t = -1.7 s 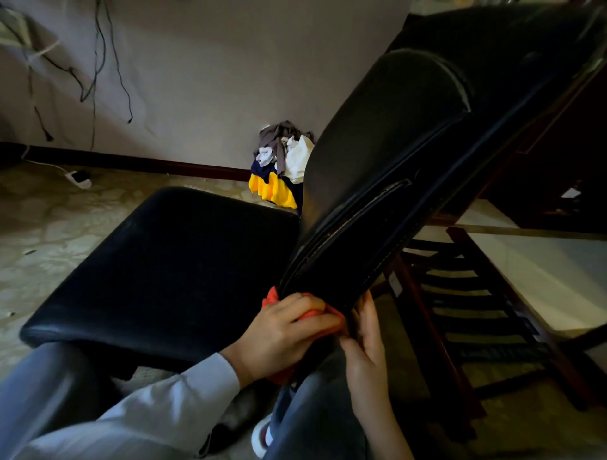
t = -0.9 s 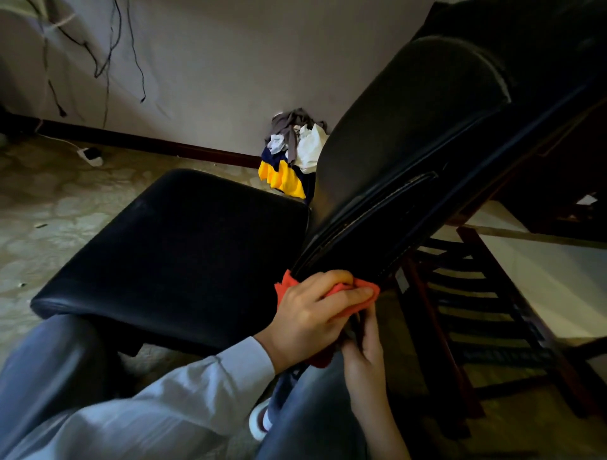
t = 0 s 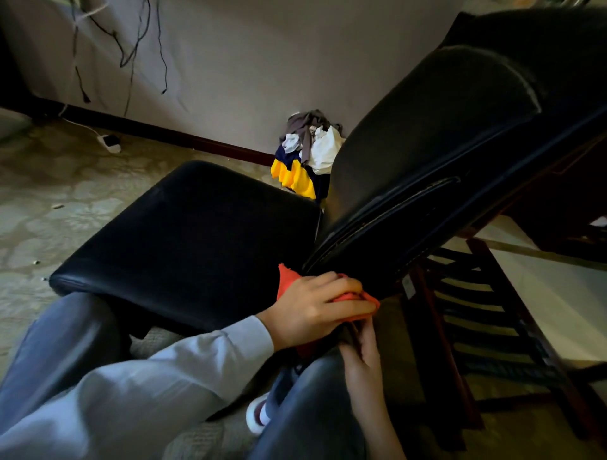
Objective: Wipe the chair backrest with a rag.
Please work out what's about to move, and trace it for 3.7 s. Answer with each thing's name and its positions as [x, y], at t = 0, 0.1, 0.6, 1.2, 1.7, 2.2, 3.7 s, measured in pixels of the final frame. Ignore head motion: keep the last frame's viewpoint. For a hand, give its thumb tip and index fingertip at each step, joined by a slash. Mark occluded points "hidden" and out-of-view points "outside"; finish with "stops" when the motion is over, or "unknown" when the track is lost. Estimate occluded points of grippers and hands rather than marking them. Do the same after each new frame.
red rag: [322, 302] [319, 308] [288, 346] [290, 320] [244, 371] [275, 383] [276, 377]
black leather swivel chair: [346, 209] [348, 210] [345, 216] [333, 230] [321, 240] [314, 243] hidden
left hand: [354, 302]/[375, 297] [349, 309]/[369, 303] [318, 340]/[336, 333] [312, 325]/[330, 323] [242, 341]/[245, 330] [268, 365]/[268, 359] [310, 360]/[305, 359]
right hand: [337, 338]/[360, 300] [336, 340]/[357, 301] [334, 344]/[359, 309] [321, 352]/[347, 311] [299, 359]/[332, 322] [282, 374]/[322, 323] unknown

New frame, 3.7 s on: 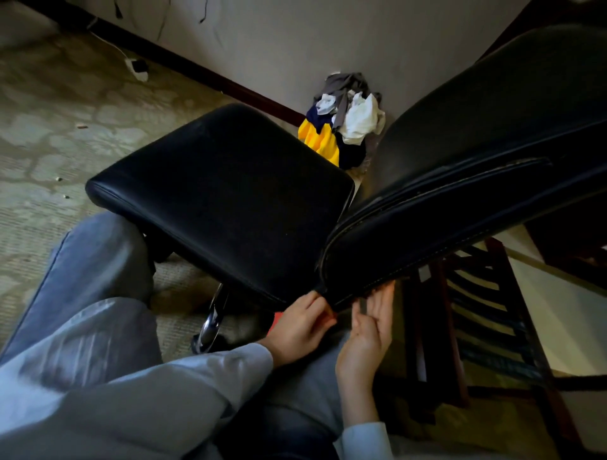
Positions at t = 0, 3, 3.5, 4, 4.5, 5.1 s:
red rag: [299, 324] [342, 284] [427, 195] [427, 198] [531, 132] [527, 105]
black leather swivel chair: hidden hidden hidden [431, 156] [454, 133] [475, 114]
left hand: [334, 315]/[328, 314] [333, 235]/[341, 241] [484, 179]/[490, 156] [474, 198]/[501, 166] outside outside

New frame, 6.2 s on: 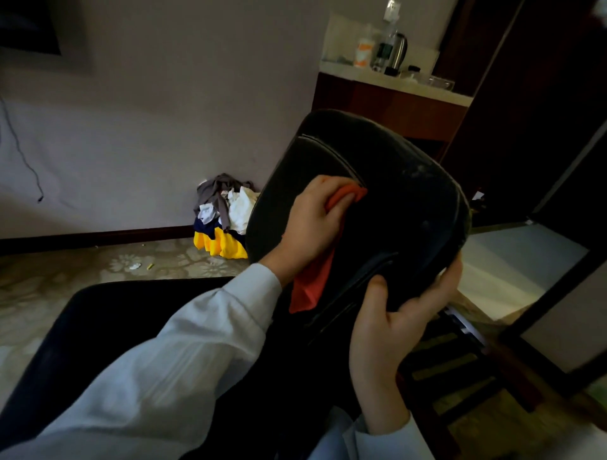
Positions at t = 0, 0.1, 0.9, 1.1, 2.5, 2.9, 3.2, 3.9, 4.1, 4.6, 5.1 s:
red rag: [320, 251] [319, 267] [322, 260] [313, 286] [271, 300] [163, 387] [142, 425] [163, 435] [177, 435] [209, 424] outside
black leather swivel chair: [280, 296] [281, 298] [270, 295] [270, 297] [256, 262] [227, 265] [215, 274] [202, 288] [192, 287] [166, 283] [127, 290]
left hand: [348, 195]/[355, 186] [353, 211]/[361, 202] [352, 210]/[358, 181] [339, 237]/[345, 207] [259, 264]/[265, 256] [180, 344]/[179, 347] [156, 377]/[150, 370] [170, 390]/[159, 381] [183, 396]/[163, 382] [211, 381]/[208, 375] [78, 442]/[49, 433]
right hand: [378, 277]/[453, 246] [380, 277]/[454, 247] [355, 276]/[356, 244] [355, 277]/[353, 247] [300, 282]/[305, 246] [246, 311]/[248, 277] [224, 340]/[222, 306] [203, 387]/[204, 355] [200, 407]/[200, 375] [211, 423]/[211, 389] outside/[158, 430]

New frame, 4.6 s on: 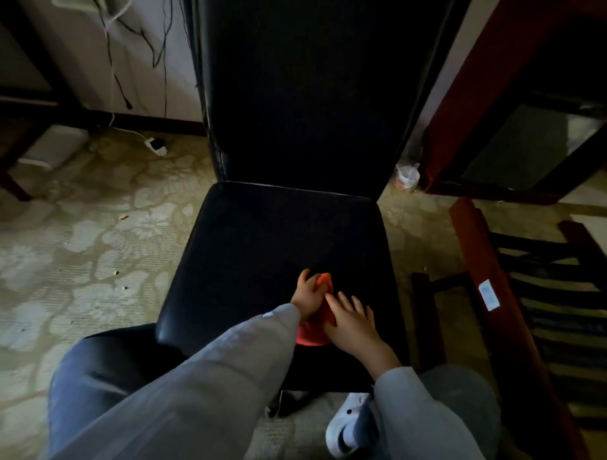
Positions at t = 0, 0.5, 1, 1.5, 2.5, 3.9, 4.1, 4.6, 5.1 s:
red rag: [316, 315] [231, 308] [244, 343] [224, 272] [148, 227] [75, 182] [5, 108] [58, 190] outside
black leather swivel chair: [303, 175] [269, 173] [244, 187] [218, 194] [199, 183] [109, 220] [118, 226] [101, 218] [112, 214]
left hand: [325, 281]/[320, 275] [221, 286]/[203, 271] [234, 314]/[223, 301] [221, 240]/[223, 228] [43, 126]/outside outside outside outside outside
right hand: [323, 316]/[326, 288] [276, 332]/[277, 303] [266, 330]/[266, 303] [198, 272]/[223, 226] [127, 205]/[132, 137] [12, 159]/outside outside [15, 170]/outside outside

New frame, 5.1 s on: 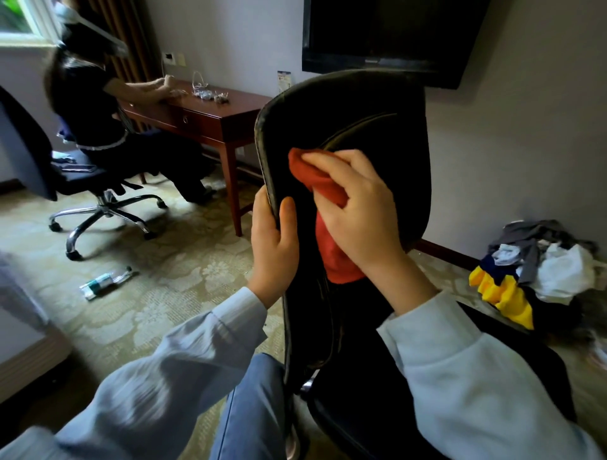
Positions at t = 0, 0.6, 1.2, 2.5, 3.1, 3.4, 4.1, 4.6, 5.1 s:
red rag: [330, 216] [345, 278] [360, 257] [355, 198] [356, 214] [361, 202] [370, 188] [366, 187] [377, 175]
black leather swivel chair: [370, 296] [366, 293] [364, 295] [354, 282] [358, 285] [358, 289] [357, 263] stops
left hand: [287, 195]/[287, 181] [285, 195]/[289, 188] [286, 196]/[290, 186] [297, 146]/[286, 128] [297, 143]/[285, 123] [300, 142]/[286, 125] [338, 128]/[323, 112] [338, 126]/[323, 106] [335, 125]/[320, 107]
right hand: [314, 180]/[305, 149] [327, 247]/[309, 220] [347, 221]/[334, 194] [330, 164]/[314, 146] [327, 173]/[312, 147] [337, 158]/[324, 134] [347, 159]/[334, 137] [342, 152]/[324, 134] [362, 137]/[350, 113]

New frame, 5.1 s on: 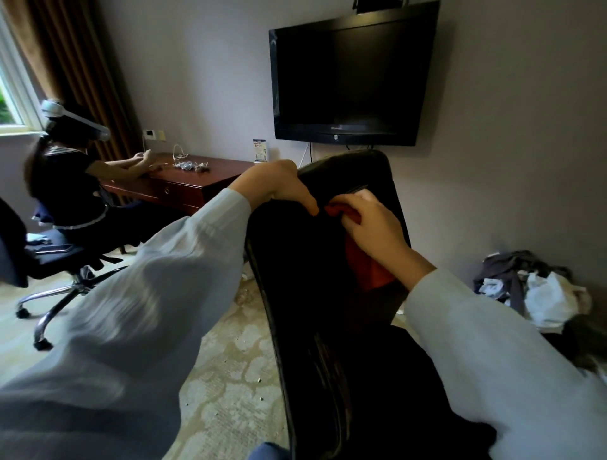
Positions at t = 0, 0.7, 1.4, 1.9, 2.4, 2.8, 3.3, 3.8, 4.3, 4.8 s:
red rag: [362, 248] [365, 256] [368, 251] [378, 226] [360, 210] [390, 237] [392, 220] [382, 226] [384, 220] [374, 238]
black leather swivel chair: [351, 337] [349, 334] [344, 305] [346, 304] [343, 306] [345, 311] [341, 298] [343, 298] [340, 298] [341, 303]
left hand: [318, 209]/[301, 191] [318, 208]/[302, 189] [335, 187]/[325, 181] [335, 188]/[328, 181] [334, 187]/[328, 181] [336, 191]/[325, 185] [335, 187]/[325, 178] stops
right hand: [344, 215]/[330, 195] [344, 222]/[331, 196] [342, 226]/[325, 200] [356, 203]/[339, 178] [354, 218]/[336, 198] [378, 200]/[370, 180] [379, 189]/[373, 174] [362, 190]/[347, 186] [371, 186]/[363, 177] [356, 200]/[343, 186]

